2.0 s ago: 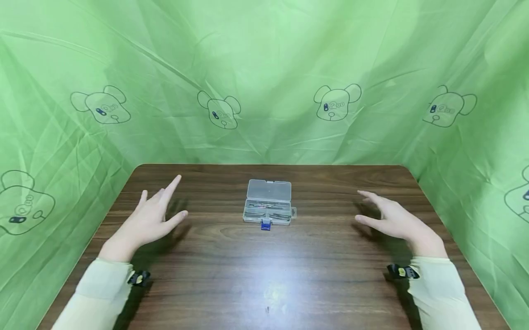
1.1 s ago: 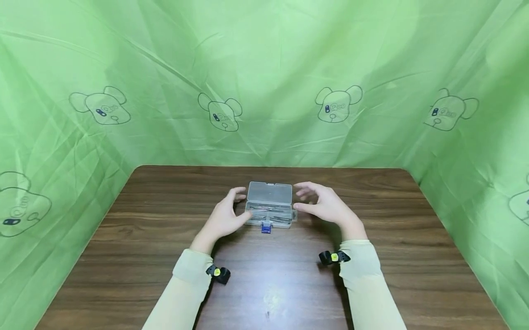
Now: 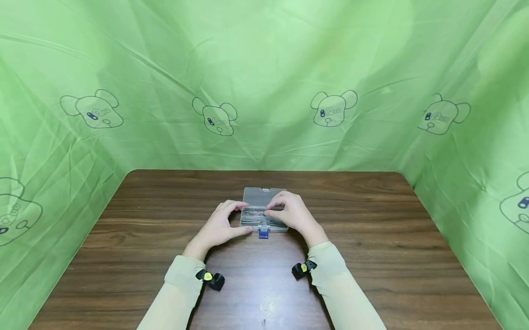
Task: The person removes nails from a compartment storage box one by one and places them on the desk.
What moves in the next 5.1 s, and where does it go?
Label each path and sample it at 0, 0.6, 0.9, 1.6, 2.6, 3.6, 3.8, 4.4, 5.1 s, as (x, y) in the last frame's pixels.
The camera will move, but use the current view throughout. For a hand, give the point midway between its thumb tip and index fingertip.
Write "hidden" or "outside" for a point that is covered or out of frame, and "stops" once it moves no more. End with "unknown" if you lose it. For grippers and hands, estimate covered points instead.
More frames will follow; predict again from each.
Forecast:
thin metal nail: hidden hidden hidden hidden (277, 198) (311, 191) (312, 193) (309, 197) (306, 199)
right hand: (264, 213) (265, 216) (265, 217) (267, 217) (276, 199) (311, 192) (311, 195) (308, 199) (307, 202)

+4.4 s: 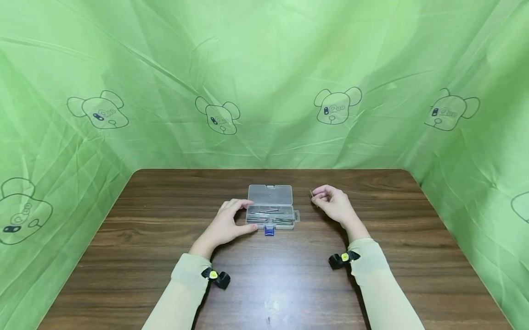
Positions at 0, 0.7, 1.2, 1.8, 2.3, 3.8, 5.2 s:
right hand: (312, 198) (312, 201) (311, 200) (299, 191) (279, 201) (274, 213) (273, 215)

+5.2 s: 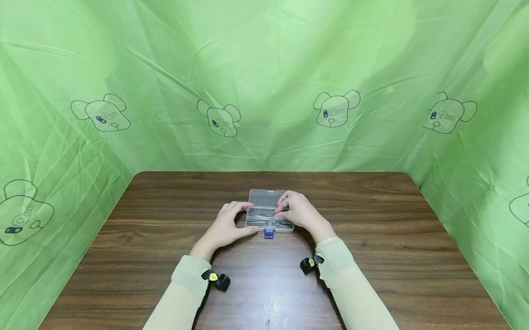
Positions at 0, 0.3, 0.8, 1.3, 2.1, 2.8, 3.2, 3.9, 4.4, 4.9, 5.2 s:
thin metal nail: hidden hidden hidden (274, 207) (317, 185) (320, 197) (318, 201) stops
right hand: (273, 217) (274, 218) (274, 217) (275, 209) (318, 190) (322, 202) (320, 203) (320, 200) (296, 194) (273, 210) (265, 213)

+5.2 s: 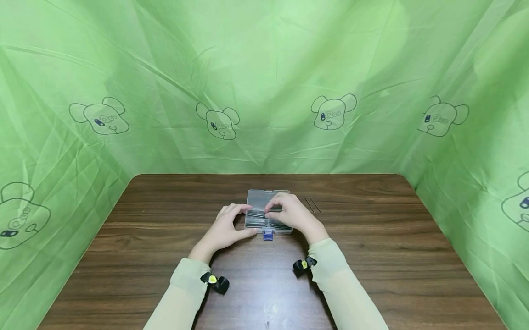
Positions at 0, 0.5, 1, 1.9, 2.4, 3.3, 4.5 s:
thin metal nail: hidden hidden hidden hidden hidden (270, 210) (313, 191)
right hand: (264, 215) (260, 218) (261, 218) (263, 220) (274, 220) (272, 214) (315, 194)

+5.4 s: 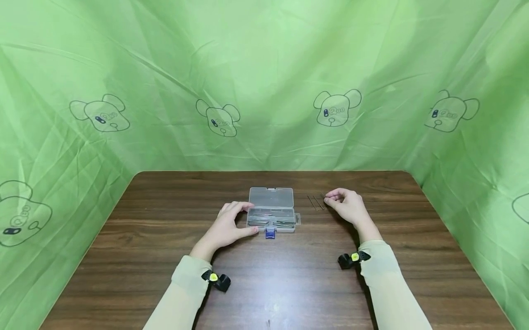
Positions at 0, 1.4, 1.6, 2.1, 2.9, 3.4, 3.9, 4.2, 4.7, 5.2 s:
right hand: (326, 199) (325, 199) (319, 198) (291, 206) (265, 211) (263, 215) stops

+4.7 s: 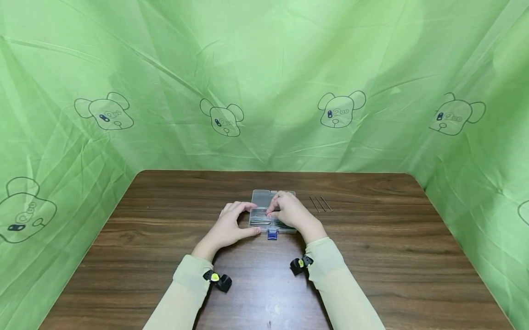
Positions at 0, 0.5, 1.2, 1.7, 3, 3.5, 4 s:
thin metal nail: hidden hidden (268, 209) (274, 198) (335, 190) (331, 201) (332, 203)
right hand: (266, 218) (268, 218) (270, 210) (276, 200) (338, 194) (334, 203) (334, 205)

